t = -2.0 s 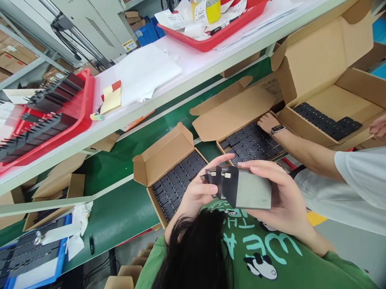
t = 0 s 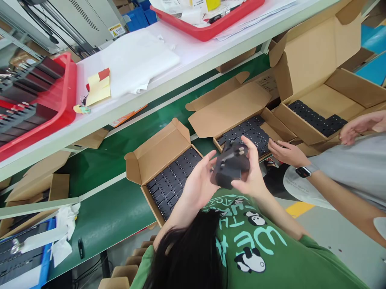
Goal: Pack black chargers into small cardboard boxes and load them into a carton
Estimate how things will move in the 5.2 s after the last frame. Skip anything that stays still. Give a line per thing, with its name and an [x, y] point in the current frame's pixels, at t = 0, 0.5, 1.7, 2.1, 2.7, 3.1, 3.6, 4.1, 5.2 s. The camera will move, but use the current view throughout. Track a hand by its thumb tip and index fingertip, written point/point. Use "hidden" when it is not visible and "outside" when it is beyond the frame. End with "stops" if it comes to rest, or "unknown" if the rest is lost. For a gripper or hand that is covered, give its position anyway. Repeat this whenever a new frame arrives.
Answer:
stack of black chargers: [230, 165] [221, 178] [227, 183] [217, 184] [220, 181] [230, 180] [231, 180] [232, 177] [199, 182]
left hand: [211, 155]/[220, 151] [209, 160]/[228, 159] unknown
right hand: [229, 178]/[241, 138] [225, 196]/[223, 161] [233, 194]/[222, 166] [220, 191]/[210, 169] [223, 188]/[215, 168] [230, 188]/[227, 165] [232, 188]/[228, 165] [233, 186]/[230, 163] [204, 191]/[190, 175]

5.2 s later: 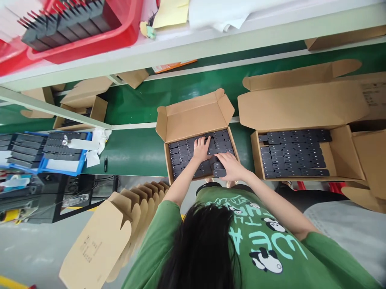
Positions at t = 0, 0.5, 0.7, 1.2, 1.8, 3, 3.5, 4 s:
stack of black chargers: [220, 167] [219, 165] [216, 164] [215, 164] [215, 164] [221, 167] [219, 164] [237, 167]
stack of black chargers: hidden [177, 170] [178, 173] [177, 172] [177, 172] [178, 169] [172, 175] [186, 170]
left hand: [211, 155]/[208, 137] [180, 174]/[178, 166] [178, 181]/[177, 167] [180, 180]/[179, 165] [175, 181]/[180, 166] [179, 181]/[180, 161] [169, 179]/[169, 165] [174, 174]/[187, 160]
right hand: [220, 177]/[215, 156] [220, 173]/[213, 156] [217, 173]/[210, 156] [217, 171]/[211, 155] [216, 172]/[209, 154] [218, 176]/[220, 154] [219, 181]/[212, 151] [242, 174]/[227, 155]

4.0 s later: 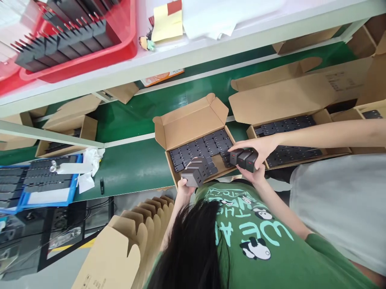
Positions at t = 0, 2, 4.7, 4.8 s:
stack of black chargers: [244, 160] outside stops
stack of black chargers: [195, 172] [262, 171] [247, 169] [241, 166]
left hand: [185, 178]/[194, 162] [256, 193]/[257, 147] [258, 188]/[243, 144] [249, 176]/[236, 147]
right hand: [251, 164]/[232, 151] outside/[369, 149] [253, 157]/[237, 162] [254, 162]/[243, 162]

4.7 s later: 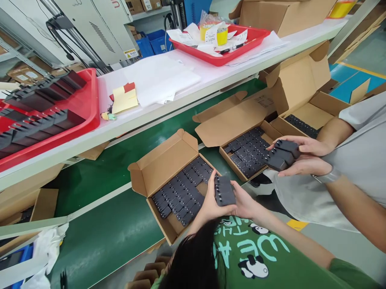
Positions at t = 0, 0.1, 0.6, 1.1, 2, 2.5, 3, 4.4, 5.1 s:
stack of black chargers: [224, 191] [220, 189] [221, 193] [223, 203] [225, 202] [226, 196] [215, 209] [184, 216] hidden
left hand: [237, 206]/[214, 168] [227, 198]/[211, 172] [207, 184]/[210, 176] unknown
right hand: [226, 177]/[216, 186] [229, 181]/[223, 183] [221, 210]/[218, 174] [224, 211]/[215, 186] [222, 217]/[223, 188] [223, 214]/[225, 179] [218, 224]/[206, 194] [194, 219]/[186, 206] [219, 207]/[214, 200]

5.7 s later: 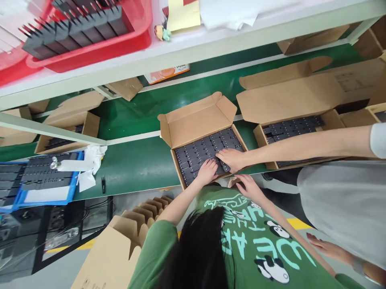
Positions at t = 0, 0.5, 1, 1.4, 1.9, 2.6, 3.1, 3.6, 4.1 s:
cardboard box of chargers: [205, 140] [205, 140] [205, 140] [204, 143] [204, 143] [204, 137] [204, 132] [209, 131] [208, 133]
single black charger: hidden hidden hidden hidden hidden [234, 133] [239, 131] [258, 156] [274, 166]
left hand: [217, 177]/[219, 168] [219, 178]/[219, 167] [168, 147]/[163, 144] [172, 135]/[169, 135] [163, 135]/[163, 136] [161, 144]/[166, 144] [160, 143]/[165, 146] [158, 143]/[161, 149] [159, 145]/[162, 150]
right hand: [238, 185]/[234, 179] [238, 187]/[234, 183] [234, 188]/[230, 186] [237, 188]/[233, 185] [236, 176]/[231, 172] [228, 133]/[230, 133] [245, 132]/[245, 128] [277, 171]/[278, 173] [274, 156]/[261, 157]

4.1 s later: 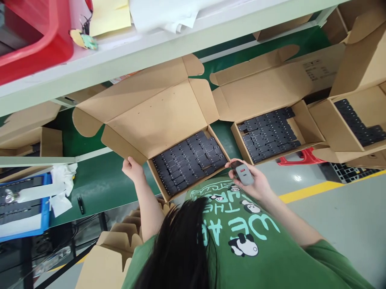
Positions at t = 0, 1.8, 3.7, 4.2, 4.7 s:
cardboard box of chargers: [176, 144] [180, 145] [197, 168] [203, 165] [208, 161]
left hand: [129, 158]/[135, 163] [135, 168]/[138, 172] [194, 194]/[189, 194] unknown

